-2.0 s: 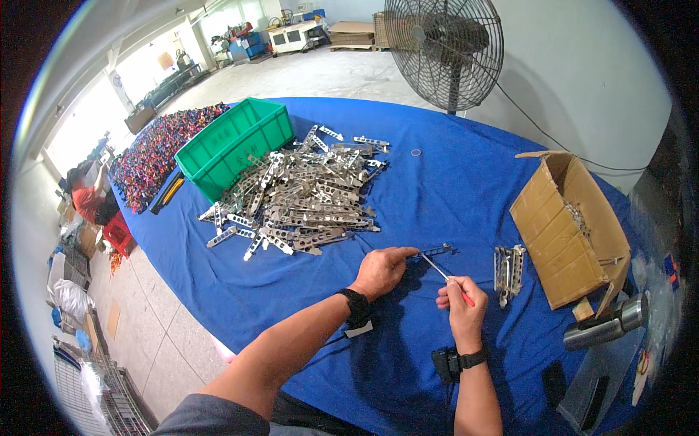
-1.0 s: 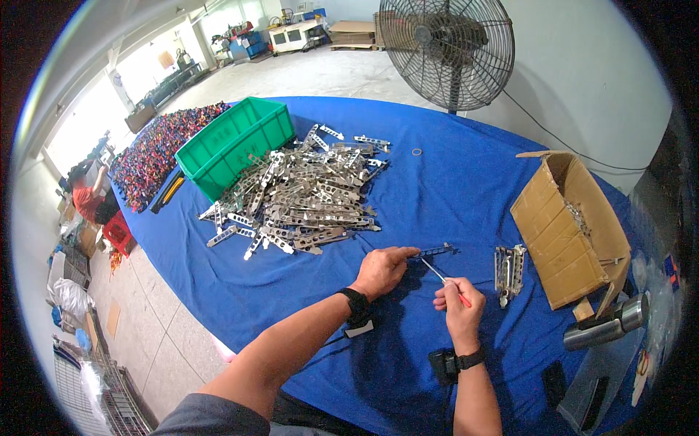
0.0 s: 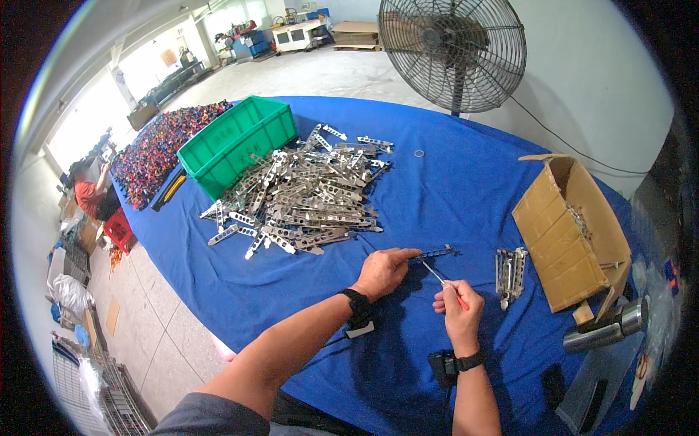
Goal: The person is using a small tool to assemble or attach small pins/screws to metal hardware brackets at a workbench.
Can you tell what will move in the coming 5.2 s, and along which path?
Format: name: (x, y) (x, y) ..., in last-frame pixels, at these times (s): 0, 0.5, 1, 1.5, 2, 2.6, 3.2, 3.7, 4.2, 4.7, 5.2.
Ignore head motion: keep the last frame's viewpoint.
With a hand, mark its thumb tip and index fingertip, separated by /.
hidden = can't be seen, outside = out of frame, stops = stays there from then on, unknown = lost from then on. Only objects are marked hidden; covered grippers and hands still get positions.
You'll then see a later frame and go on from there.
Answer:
thin metal tool with red handle: (444, 284) (444, 285) (443, 285) (444, 283) (497, 283) (496, 277) (466, 274) (472, 282) (467, 282) stops
perforated metal bracket: (436, 254) (436, 254) (434, 253) (435, 253) (461, 264) (499, 267) (505, 270) stops
perforated metal bracket: hidden hidden hidden hidden hidden hidden hidden hidden (365, 224) (399, 243) (410, 252)
left hand: (405, 262)/(418, 252) (406, 263)/(418, 252) (405, 262)/(418, 252) (407, 263)/(419, 252) (414, 268)/(418, 257) (412, 268)/(413, 257) (361, 246)/(363, 241) (307, 227)/(306, 225) (374, 225)/(374, 228) (391, 245)/(393, 240) (394, 255)/(397, 248)
right hand: (446, 283)/(440, 286) (446, 283)/(440, 285) (444, 285)/(440, 285) (442, 284)/(437, 284) (506, 277)/(498, 282) (509, 274)/(502, 281) (500, 273)/(492, 285) (486, 274)/(475, 285) (483, 274)/(472, 284) stops

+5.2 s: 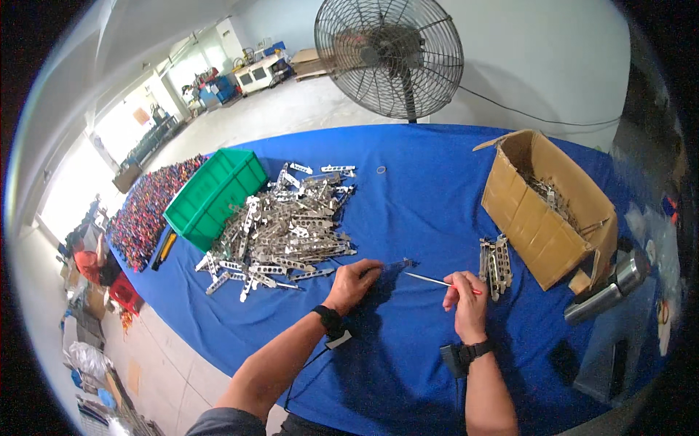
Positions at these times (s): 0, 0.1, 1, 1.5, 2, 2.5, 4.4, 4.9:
right hand: (458, 273)/(450, 283) (459, 273)/(450, 283) (451, 279)/(444, 278) (448, 281)/(439, 286) (445, 281)/(438, 286) (444, 283)/(437, 289) (442, 284)/(434, 279) (443, 284)/(433, 279)

